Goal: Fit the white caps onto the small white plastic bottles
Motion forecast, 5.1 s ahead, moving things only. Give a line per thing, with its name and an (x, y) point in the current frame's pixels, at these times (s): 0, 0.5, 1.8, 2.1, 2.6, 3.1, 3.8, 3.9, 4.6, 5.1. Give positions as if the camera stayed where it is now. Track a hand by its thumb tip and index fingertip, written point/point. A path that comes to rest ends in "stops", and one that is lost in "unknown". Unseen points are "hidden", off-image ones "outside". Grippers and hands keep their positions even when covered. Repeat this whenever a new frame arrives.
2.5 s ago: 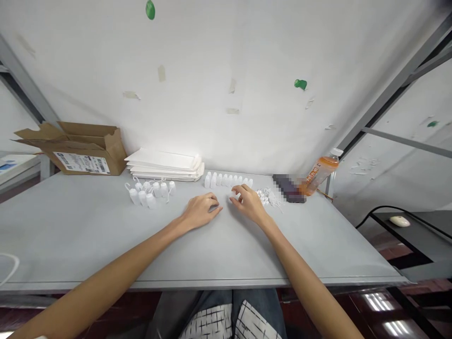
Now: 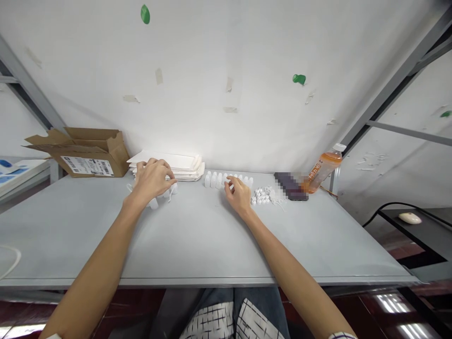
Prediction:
small white plastic bottle: (174, 188) (206, 188) (209, 189) (211, 183) (208, 186) (214, 193) stops
small white bottle cap: (188, 184) (205, 184) (207, 183) (210, 180) (210, 182) (219, 192) stops
left hand: (179, 177)/(172, 183) (208, 181)/(205, 184) (210, 183)/(207, 181) (214, 185)/(212, 184) (214, 188)/(210, 184) (217, 195)/(218, 193) stops
right hand: (228, 183)/(226, 178) (211, 189)/(206, 194) (209, 193)/(213, 200) (212, 189)/(214, 189) (218, 192)/(217, 194) (220, 188)/(222, 195) (217, 188)/(221, 199) (216, 191)/(219, 197) (220, 195)/(217, 191) (217, 193)/(218, 192)

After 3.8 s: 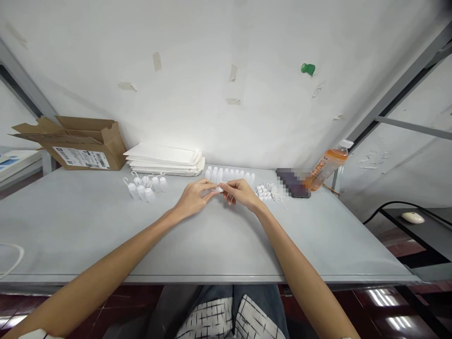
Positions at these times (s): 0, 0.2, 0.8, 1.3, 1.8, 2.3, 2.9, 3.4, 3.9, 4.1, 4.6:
small white bottle cap: (220, 189) (220, 189) (220, 188) (220, 187) (228, 181) (267, 177) (254, 188) (254, 189) (256, 190) stops
right hand: (218, 183)/(222, 195) (218, 186)/(220, 193) (221, 191)/(218, 187) (218, 189)/(219, 188) (227, 178)/(226, 181) (266, 177)/(270, 182) (256, 188)/(256, 187) (255, 189)/(252, 189) (251, 191)/(251, 189) (254, 191)/(253, 190) (257, 191)/(255, 189)

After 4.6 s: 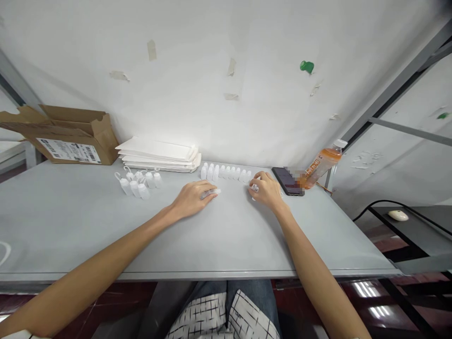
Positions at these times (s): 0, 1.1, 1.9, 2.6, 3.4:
thin white cap tether: hidden (219, 191) (230, 186) (221, 188) (218, 189)
left hand: (217, 193)/(218, 192) (217, 197)/(221, 180) (223, 192)/(221, 191) stops
right hand: (252, 188)/(251, 187) (220, 195)/(219, 192) (227, 186)/(229, 190) (220, 192)/(217, 193) (224, 191)/(215, 195)

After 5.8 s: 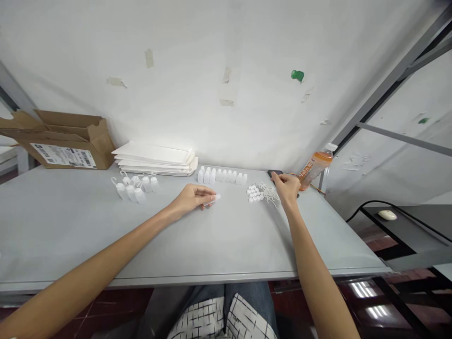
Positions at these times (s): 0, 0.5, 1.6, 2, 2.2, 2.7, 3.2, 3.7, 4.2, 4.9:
small white plastic bottle: (214, 198) (215, 195) (218, 176) stops
small white plastic bottle: (155, 185) (155, 185) (155, 185) (155, 185) (155, 185) (154, 184) (154, 184) (174, 186) (180, 187) (207, 199)
left hand: (220, 198)/(218, 197) (218, 202)/(218, 191) (208, 195)/(203, 198) (208, 195)/(203, 198) (208, 194)/(203, 198) (175, 165)/(174, 167) (157, 169)/(149, 172) (170, 178)/(168, 176) (179, 190)/(183, 192) (210, 203)/(212, 199)
right hand: (273, 173)/(271, 180) (219, 194)/(217, 194) (220, 181)/(220, 179) (220, 180)/(221, 177) (220, 181)/(220, 177) (224, 181)/(225, 180) (227, 185)/(227, 189) (230, 182)/(228, 188) (228, 183)/(227, 189) (215, 195)/(212, 201)

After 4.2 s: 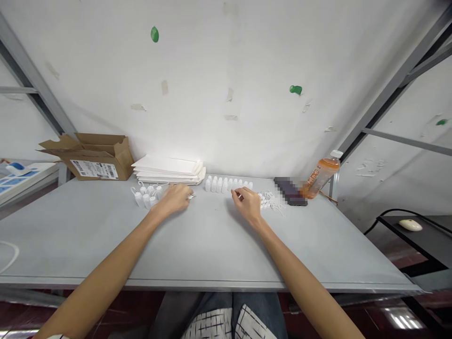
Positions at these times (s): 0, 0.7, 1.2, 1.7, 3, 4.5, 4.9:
small white plastic bottle: (189, 196) (214, 207) (213, 207) (214, 204) stops
left hand: (189, 199)/(192, 200) (217, 211)/(219, 207) (218, 208)/(220, 207) (219, 205)/(219, 208) (221, 199)/(221, 203) (220, 204)/(219, 199) (219, 206)/(218, 203)
right hand: (234, 191)/(233, 198) (221, 204)/(219, 209) (224, 206)/(219, 209) (223, 202)/(218, 203) (226, 195)/(221, 197) (217, 199)/(220, 206) (216, 199)/(219, 206)

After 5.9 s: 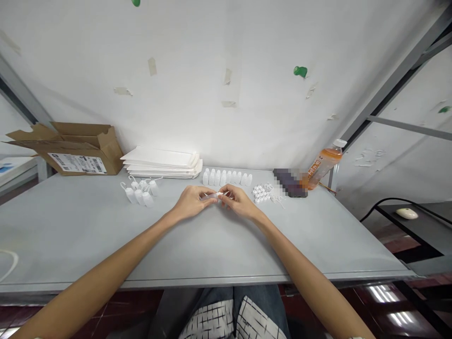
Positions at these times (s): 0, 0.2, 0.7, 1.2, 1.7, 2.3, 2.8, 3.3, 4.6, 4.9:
right hand: (218, 195)/(218, 197) (219, 196)/(218, 196) (220, 196)/(218, 195) (220, 197)/(218, 194) (219, 196)/(216, 195) (222, 197)/(218, 196) (241, 180)/(241, 181) (256, 184)/(251, 183) (253, 196)/(249, 196) (253, 194)/(250, 196)

